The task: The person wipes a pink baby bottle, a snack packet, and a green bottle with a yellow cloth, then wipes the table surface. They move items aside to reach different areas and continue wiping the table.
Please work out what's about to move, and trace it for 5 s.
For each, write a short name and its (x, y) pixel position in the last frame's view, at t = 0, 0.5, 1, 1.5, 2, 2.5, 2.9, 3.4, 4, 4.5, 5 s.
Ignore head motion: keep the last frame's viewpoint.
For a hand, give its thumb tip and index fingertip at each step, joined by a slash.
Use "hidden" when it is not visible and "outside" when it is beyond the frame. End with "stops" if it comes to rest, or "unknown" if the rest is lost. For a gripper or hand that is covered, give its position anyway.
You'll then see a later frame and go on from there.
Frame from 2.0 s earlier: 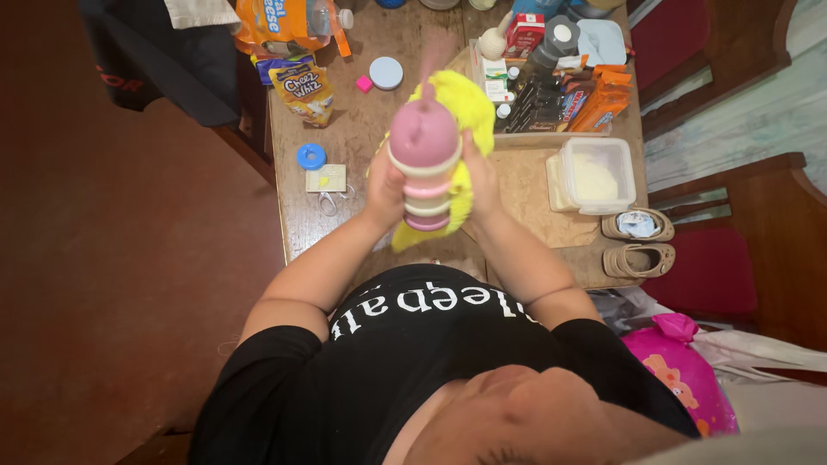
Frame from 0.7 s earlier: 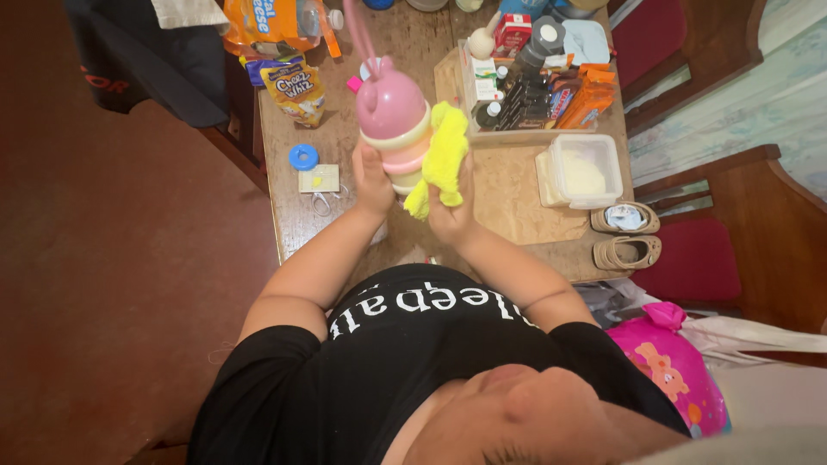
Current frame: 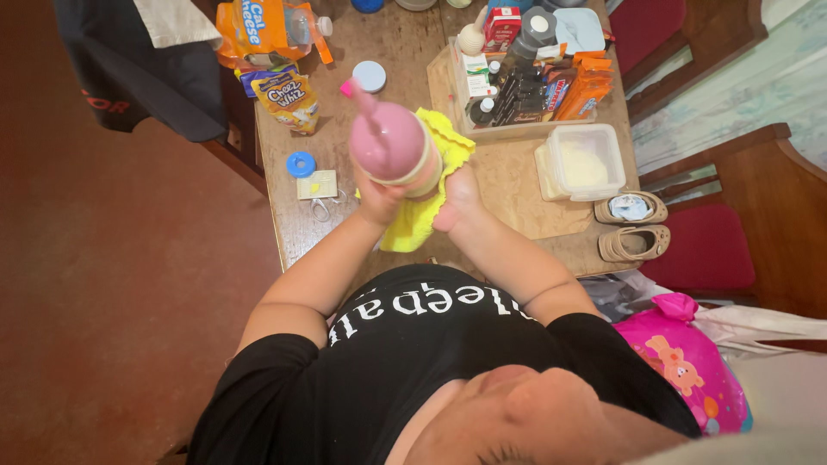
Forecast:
pink stacked baby bottle container: (395, 150) (418, 157) (456, 185) (468, 187) (443, 168) (436, 144) (439, 148) (425, 123) (409, 119) (407, 111) (400, 105)
yellow cloth: (429, 191) (443, 196) (448, 146) (464, 147) (443, 232) (446, 219) (432, 228) (428, 214) (433, 210) (426, 162) (435, 134)
left hand: (402, 193)/(368, 116) (441, 193)/(396, 132) (468, 219)/(436, 156) (475, 218)/(454, 155) (461, 209)/(422, 142) (452, 187)/(411, 125) (451, 192)/(415, 126) (440, 165)/(404, 105) (418, 139)/(388, 91) (396, 124)/(391, 97) (389, 126)/(387, 95)
right hand: (439, 135)/(409, 130) (450, 140)/(423, 137) (454, 161)/(433, 153) (451, 174)/(439, 159) (449, 146)/(436, 140) (456, 137)/(424, 139) (453, 144)/(421, 142) (449, 139)/(416, 136) (445, 148)/(414, 143) (413, 183)/(431, 146) (418, 154)/(418, 130)

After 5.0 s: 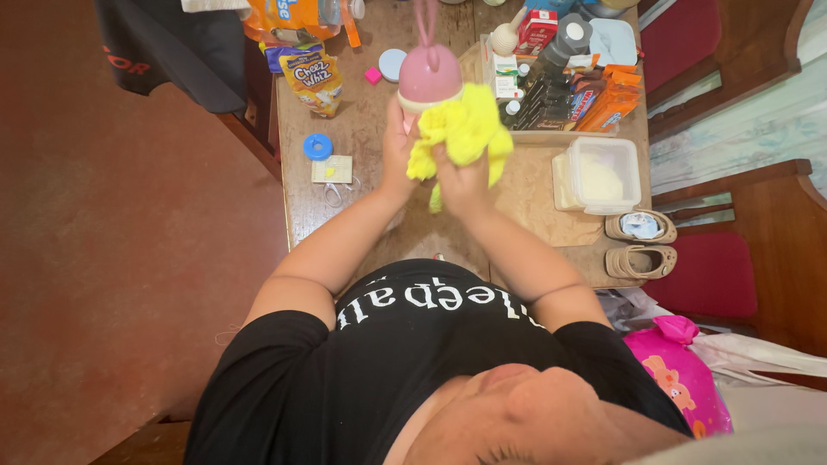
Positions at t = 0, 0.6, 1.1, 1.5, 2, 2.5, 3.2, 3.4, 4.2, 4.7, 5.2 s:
pink stacked baby bottle container: (430, 98) (426, 97) (440, 102) (440, 114) (433, 119) (431, 99) (439, 135) (437, 141) (444, 126) (436, 130) (436, 122)
yellow cloth: (461, 132) (468, 98) (489, 105) (464, 168) (471, 138) (456, 104) (476, 123) (482, 109) (496, 99) (481, 102) (481, 102)
left hand: (417, 118)/(417, 87) (414, 106)/(420, 74) (414, 82)/(421, 65) (448, 130)/(425, 88) (415, 120)/(428, 93) (421, 110)/(422, 79) (410, 118)/(439, 106) (411, 129)/(439, 107) (421, 119)/(420, 75) (402, 98)/(423, 72) (401, 81)/(431, 71)
right hand: (442, 150)/(445, 126) (457, 111)/(451, 89) (471, 119)/(474, 92) (472, 96)/(459, 83) (478, 87)/(456, 72) (448, 124)/(462, 93) (483, 83)/(455, 62) (484, 99)/(460, 76) (491, 97)/(489, 73) (478, 93)/(462, 72) (483, 87)/(473, 64)

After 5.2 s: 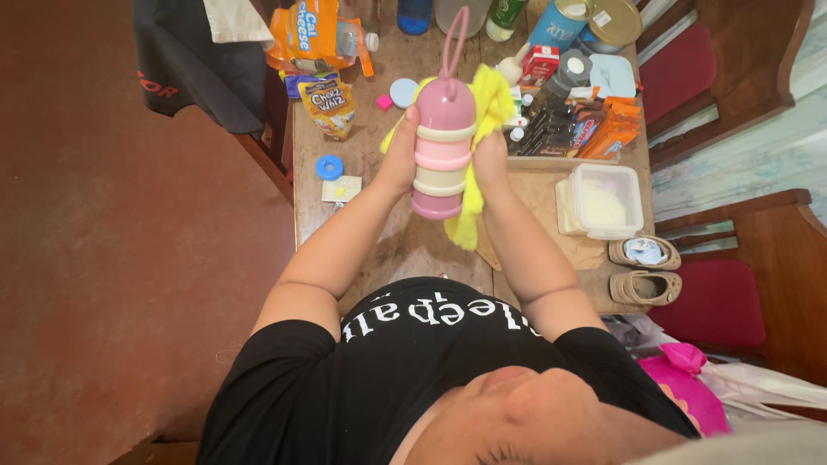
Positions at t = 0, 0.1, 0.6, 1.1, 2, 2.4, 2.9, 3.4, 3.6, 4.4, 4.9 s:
pink stacked baby bottle container: (442, 147) (437, 139) (440, 151) (438, 137) (445, 146) (449, 147) (457, 119) (457, 79) (462, 42) (504, 63) (503, 62)
yellow cloth: (485, 129) (482, 115) (490, 125) (487, 114) (489, 120) (493, 128) (458, 190) (465, 151) (449, 151) (438, 189) (436, 195)
left hand: (409, 109)/(438, 100) (409, 103)/(438, 92) (407, 110)/(436, 94) (416, 109)/(428, 102) (421, 117)/(443, 94) (428, 118)/(445, 92) (453, 117)/(461, 64) (464, 73)/(454, 28) (476, 34)/outside (516, 65)/(502, 34) (512, 65)/(487, 30)
right hand: (486, 116)/(477, 95) (470, 137)/(470, 107) (491, 126)/(482, 105) (483, 126)/(487, 104) (489, 112)/(471, 97) (491, 123)/(479, 106) (493, 121)/(467, 107) (488, 121)/(467, 111) (459, 138)/(441, 134) (441, 187)/(428, 184) (441, 191)/(427, 188)

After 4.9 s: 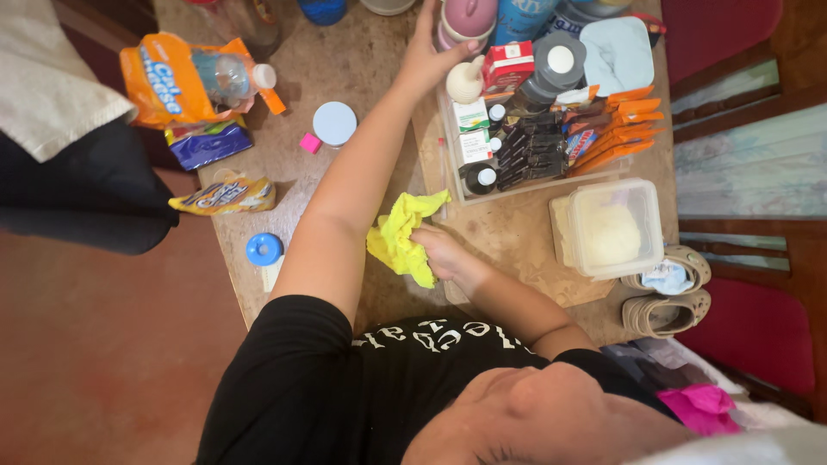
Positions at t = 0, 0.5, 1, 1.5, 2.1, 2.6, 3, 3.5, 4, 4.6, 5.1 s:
yellow cloth: (404, 235) (419, 251) (431, 264) (429, 273) (443, 287) (424, 300) (442, 307) (453, 306) (443, 298) (451, 289) (458, 287)
pale blue round jar: (335, 123) (349, 126) (313, 123) (299, 138) (281, 157) (281, 157) (281, 157) (281, 157) (281, 157) hidden hidden
blue plastic ring: (264, 249) (264, 249) hidden hidden hidden (264, 252) (274, 231) (331, 236) stops
cream rectangular pad: (271, 276) (271, 276) (271, 276) (271, 276) (271, 276) (271, 276) (271, 276) (271, 276) (296, 277) (321, 151) (301, 161)
left hand: (474, 47)/outside (361, 110)/(339, 78) (317, 138)/(300, 104) (303, 136)/(280, 115) (282, 224)/(262, 195) (276, 264)/(250, 245) (286, 243)/(263, 222) (340, 251)/(321, 218) (295, 278)/(297, 252) (315, 134)/(314, 118) unknown
right hand: (409, 232)/(393, 226) (431, 238)/(410, 232) (447, 251)/(428, 246) (445, 257)/(423, 251) (459, 265)/(422, 257) (442, 280)/(412, 274) (460, 290)/(431, 282) (471, 288)/(440, 279) (459, 278)/(427, 270) (470, 271)/(440, 262) (475, 272)/(446, 262)

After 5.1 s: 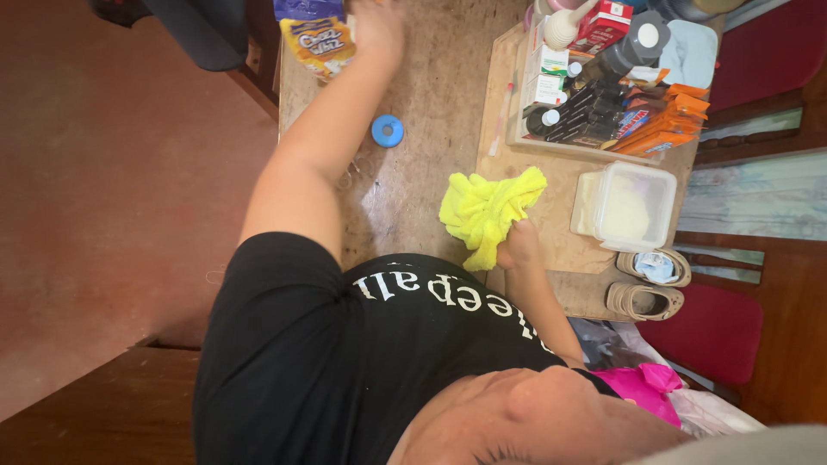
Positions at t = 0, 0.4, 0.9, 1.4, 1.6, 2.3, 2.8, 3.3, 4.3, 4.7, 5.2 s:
yellow cloth: (488, 211) (481, 209) (484, 211) (481, 203) (454, 166) (392, 167) (372, 137) (365, 169) (467, 66) (370, 221) (405, 233)
blue plastic ring: (386, 130) (398, 134) (385, 86) (370, 32) stops
small clear scissors: (348, 176) (348, 176) (348, 176) (348, 176) (362, 166) (314, 193) (283, 221) (233, 219) (262, 211) (327, 178) (438, 116)
right hand: (510, 199)/(484, 185) (503, 195)/(473, 184) (506, 199)/(479, 187) (493, 197)/(480, 182) (434, 176)/(431, 162) (364, 199)/(354, 176) (343, 150)/(337, 130) (381, 176)/(374, 160) (452, 77)/(458, 45) (394, 214)/(376, 205) (429, 235)/(406, 215)

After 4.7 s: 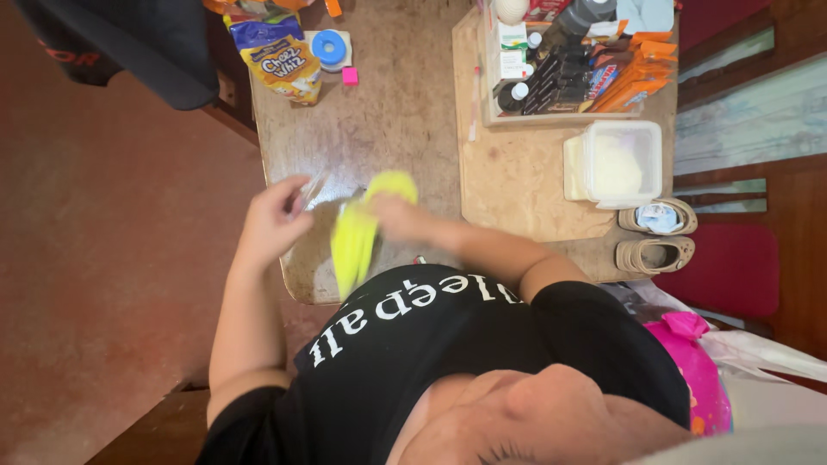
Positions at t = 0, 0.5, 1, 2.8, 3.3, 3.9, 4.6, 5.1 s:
yellow cloth: (364, 230) (400, 234) (434, 163) (424, 211) (427, 216) (423, 210) (432, 182) (418, 145)
Cheez Whiz pouch: (284, 68) (284, 68) (284, 68) (284, 68) (284, 68) (284, 68) (300, 79) (390, 105)
small clear scissors: (309, 194) (405, 116) (433, 96) hidden hidden hidden hidden hidden
left hand: (307, 218)/(308, 186) (396, 141)/(400, 120) (433, 114)/(423, 90) outside outside (337, 41)/(334, 48) (293, 80)/(300, 73) (359, 115)/(384, 95)
right hand: (386, 219)/(367, 213) (424, 232)/(398, 217) (449, 165)/(457, 139) (443, 222)/(428, 205) (443, 222)/(429, 205) (441, 219)/(427, 203) (448, 171)/(452, 138) (407, 202)/(396, 173)

